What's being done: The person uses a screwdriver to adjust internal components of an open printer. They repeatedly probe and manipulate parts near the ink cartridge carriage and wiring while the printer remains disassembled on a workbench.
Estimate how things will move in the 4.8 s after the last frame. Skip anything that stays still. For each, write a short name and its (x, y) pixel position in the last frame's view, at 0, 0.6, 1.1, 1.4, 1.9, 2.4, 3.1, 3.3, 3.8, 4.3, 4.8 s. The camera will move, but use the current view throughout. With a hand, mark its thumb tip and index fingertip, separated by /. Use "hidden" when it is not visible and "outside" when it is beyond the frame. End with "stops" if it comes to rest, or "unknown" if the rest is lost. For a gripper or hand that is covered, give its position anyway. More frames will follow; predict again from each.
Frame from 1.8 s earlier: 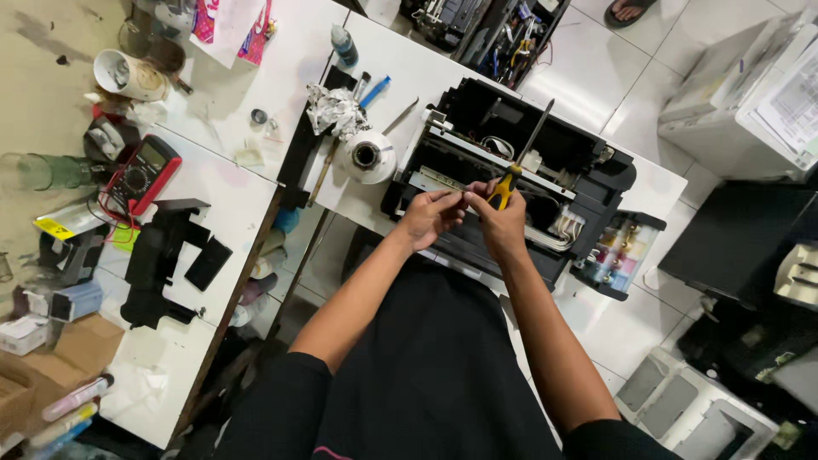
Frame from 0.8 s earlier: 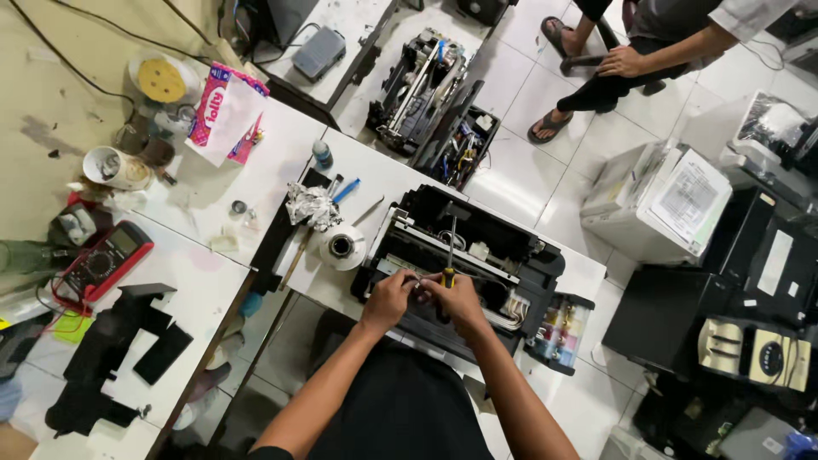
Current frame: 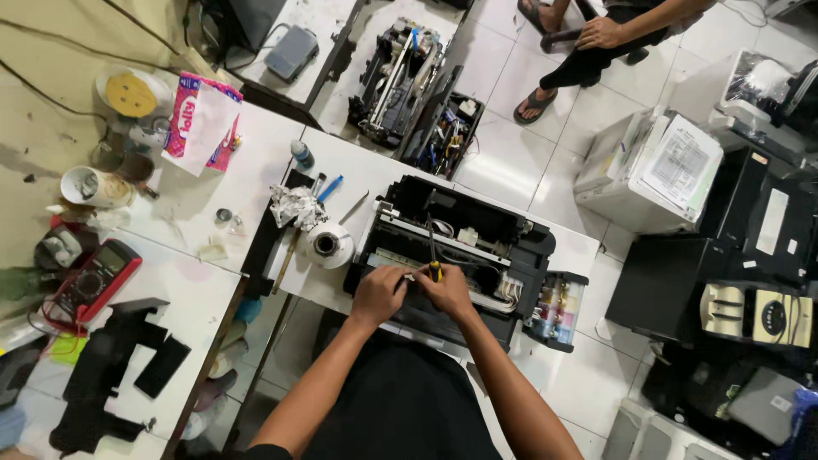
yellow and black screwdriver: (435, 259) (415, 252) (417, 250) (413, 246) (394, 236) (386, 229) (388, 228) (387, 227) (387, 225) (387, 228) (391, 231)
left hand: (407, 278)/(410, 272) (405, 294)/(403, 281) (406, 296)/(402, 282) (400, 301)/(396, 295) (399, 304)/(391, 301) (399, 303)/(392, 295) (403, 298)/(395, 296) (405, 296)/(396, 297) (403, 297)/(396, 294) (407, 296)/(396, 293) (401, 303)/(395, 291)
right hand: (414, 277)/(414, 274) (403, 267)/(404, 263) (407, 265)/(406, 261) (402, 258)/(402, 253) (384, 253)/(385, 252) (379, 255)/(388, 255) (381, 255)/(394, 257) (381, 258)/(395, 259) (381, 257)/(393, 256) (384, 248)/(395, 247) (384, 249)/(392, 242)

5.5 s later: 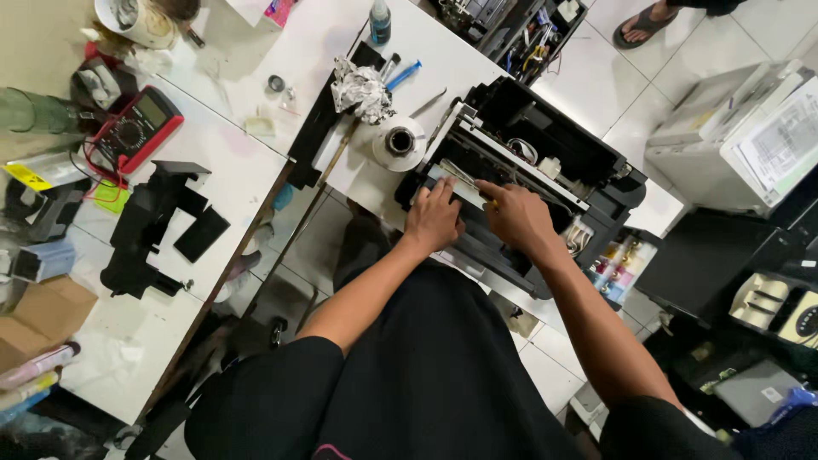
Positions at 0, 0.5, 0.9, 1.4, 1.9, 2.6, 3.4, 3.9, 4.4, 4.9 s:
yellow and black screwdriver: hidden hidden hidden hidden (456, 171) (483, 166) (473, 169) (460, 168) hidden hidden
left hand: (459, 220)/(455, 207) (460, 222)/(454, 208) (460, 223)/(453, 208) (458, 219)/(453, 207) (465, 189)/(456, 175) (482, 187)/(478, 159) (475, 193)/(467, 155) (473, 238)/(466, 208) stops
right hand: (487, 206)/(477, 183) (486, 203)/(473, 190) (484, 206)/(473, 188) (482, 193)/(468, 182) (464, 181)/(472, 188) (479, 170)/(487, 165) (479, 182)/(476, 165) (473, 183)/(466, 170) (476, 164)/(491, 178) (473, 180)/(482, 184)

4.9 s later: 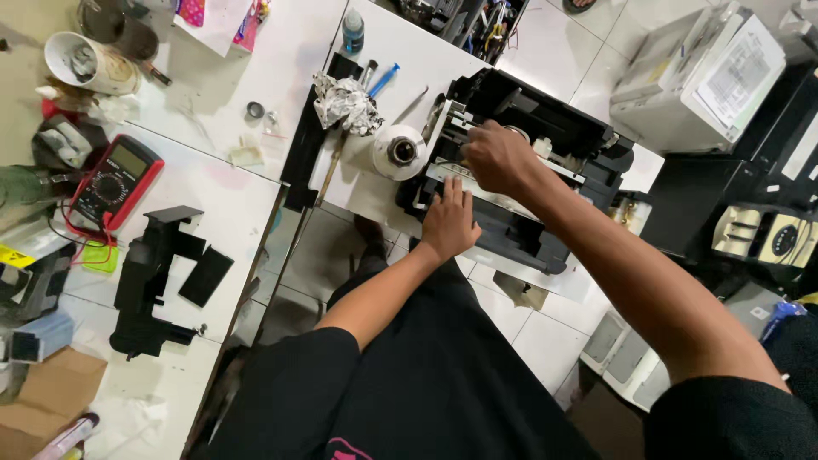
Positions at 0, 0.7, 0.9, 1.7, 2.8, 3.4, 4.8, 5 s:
yellow and black screwdriver: hidden hidden (460, 170) (463, 158) hidden hidden (471, 158) (477, 163)
left hand: (475, 223)/(467, 191) (471, 228)/(467, 193) (473, 224)/(469, 190) (471, 221)/(465, 201) (470, 221)/(461, 209) (471, 228)/(460, 228) (473, 223)/(464, 211) (473, 224)/(463, 213)
right hand: (472, 167)/(480, 168) (468, 169)/(478, 182) (458, 181)/(469, 168) (464, 166)/(475, 181) (457, 160)/(472, 179) (460, 170)/(463, 176) (470, 139)/(487, 157) (491, 172)/(479, 154)

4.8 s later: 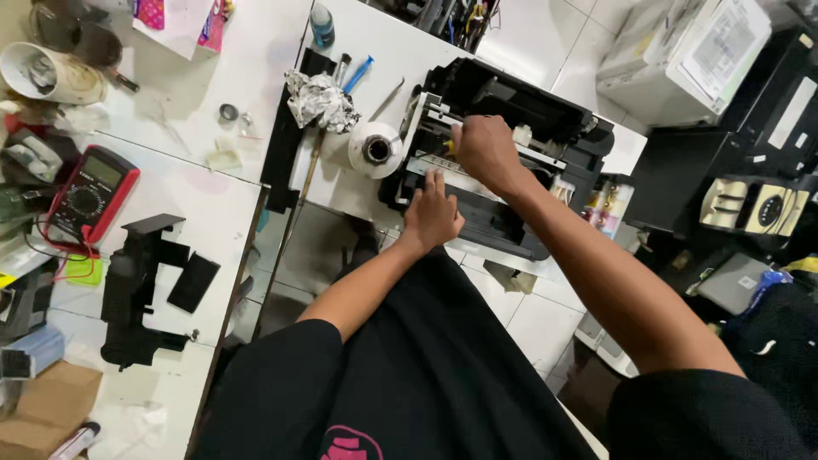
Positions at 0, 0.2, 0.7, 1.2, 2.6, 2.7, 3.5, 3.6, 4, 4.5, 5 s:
yellow and black screwdriver: (450, 146) (456, 151) (436, 157) hidden hidden hidden hidden hidden hidden (472, 158) (584, 177)
left hand: (456, 211)/(447, 199) (456, 212)/(446, 201) (453, 213)/(442, 211) (459, 216)/(450, 218) (454, 210)/(441, 202) (456, 208)/(443, 201) (457, 213)/(443, 214) (458, 213)/(447, 211) (457, 212)/(446, 201) (458, 215)/(452, 182) (452, 208)/(454, 172)
right hand: (447, 126)/(466, 144) (470, 159)/(457, 141) (434, 162)/(451, 171) (443, 179)/(453, 189) (462, 161)/(448, 149) (457, 152)/(453, 152) (428, 166)/(418, 162) (427, 154)/(420, 145) (439, 128)/(448, 119) (478, 157)/(477, 146) (608, 202)/(606, 192)

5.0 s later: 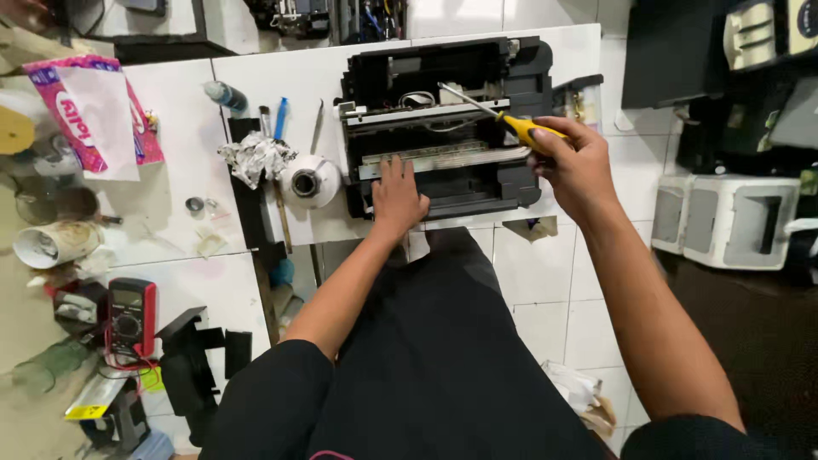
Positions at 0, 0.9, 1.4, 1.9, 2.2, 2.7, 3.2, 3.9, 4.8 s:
yellow and black screwdriver: (504, 118) (585, 129) (597, 146) (623, 154) (606, 166) (539, 184) (540, 189) (546, 201) (520, 206)
left hand: (421, 197)/(407, 162) (579, 187)/(571, 187) (574, 183)/(573, 190) (573, 214)/(568, 211) (520, 172)/(516, 163) (475, 144)/(477, 136) (477, 155)/(480, 143) (481, 172)/(482, 157) (498, 154)/(495, 158)
right hand: (535, 131)/(534, 120) (611, 163)/(598, 140) (613, 177)/(601, 160) (635, 181)/(626, 169) (628, 188)/(617, 173) (558, 206)/(557, 182) (554, 210)/(554, 187) (561, 223)/(563, 196) (528, 230)/(530, 214)

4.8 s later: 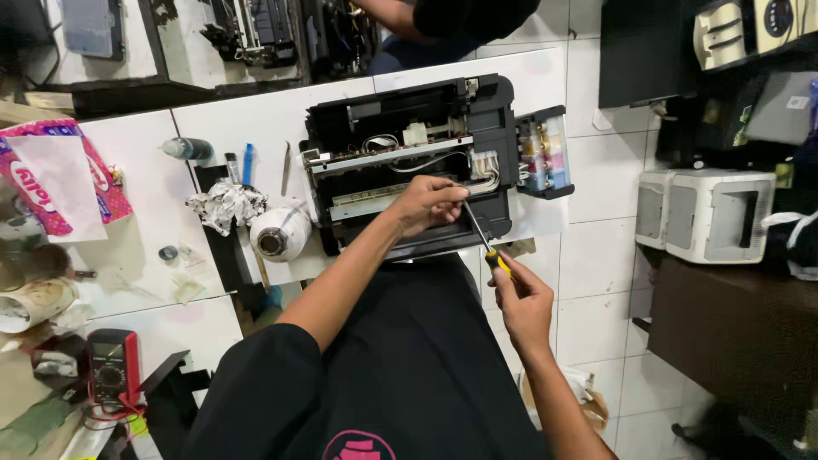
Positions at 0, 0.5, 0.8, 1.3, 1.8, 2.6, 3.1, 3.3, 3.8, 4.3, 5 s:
yellow and black screwdriver: (488, 247) (488, 240) (491, 236) (500, 207) (492, 198) (480, 191) (480, 191) (486, 193) (491, 200) (498, 214) (498, 219)
left hand: (466, 192)/(464, 194) (467, 192)/(466, 191) (471, 193)/(470, 195) (457, 214)/(457, 181) (449, 222)/(456, 194) (451, 216)/(454, 192) (448, 202)/(450, 188) (441, 176)/(445, 168) (446, 170)/(445, 172) stops
right hand: (497, 271)/(499, 254) (490, 259)/(497, 241) (495, 254)/(501, 237) (505, 221)/(511, 208) (497, 213)/(503, 199) (487, 205)/(487, 193) (487, 205)/(487, 192) (493, 206)/(493, 192) (496, 215)/(498, 198) (503, 231)/(505, 212) (503, 235)/(505, 218)

